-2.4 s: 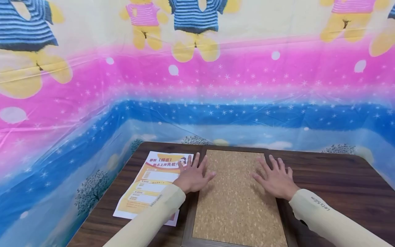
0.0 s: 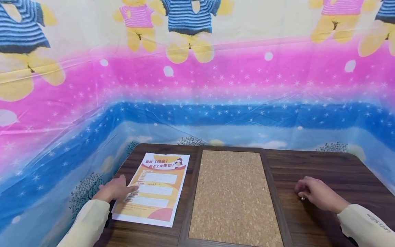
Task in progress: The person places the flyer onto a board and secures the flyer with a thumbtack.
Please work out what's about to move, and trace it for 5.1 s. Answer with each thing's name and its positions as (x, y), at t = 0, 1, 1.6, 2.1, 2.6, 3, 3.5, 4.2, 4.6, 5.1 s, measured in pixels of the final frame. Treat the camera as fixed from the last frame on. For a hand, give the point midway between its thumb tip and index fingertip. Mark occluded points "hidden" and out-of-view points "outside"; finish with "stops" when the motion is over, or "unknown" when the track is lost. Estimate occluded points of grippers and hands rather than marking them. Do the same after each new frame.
orange and white printed flyer: (154, 187) (154, 188) (152, 186) (152, 182) (155, 178) (170, 174) (185, 179) (199, 187) (210, 187) (222, 188)
left hand: (130, 180) (126, 187) (120, 183) (118, 180) (119, 174) (135, 169) (151, 171) (168, 176) (178, 177) (190, 180)
right hand: (288, 190) (293, 195) (293, 193) (292, 190) (291, 184) (288, 179) (287, 178) (287, 176) (285, 174) (283, 171)

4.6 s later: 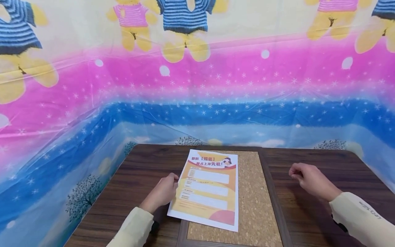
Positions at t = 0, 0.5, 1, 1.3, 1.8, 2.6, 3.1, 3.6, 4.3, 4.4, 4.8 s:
orange and white printed flyer: (207, 187) (220, 188) (225, 187) (226, 187) (229, 188) (229, 187) (229, 188) (230, 186) stops
left hand: (176, 177) (188, 180) (194, 184) (195, 185) (197, 186) (198, 187) stops
right hand: (284, 173) (282, 170) (273, 164) (265, 161) (253, 156) (236, 152) (230, 152) (226, 152) stops

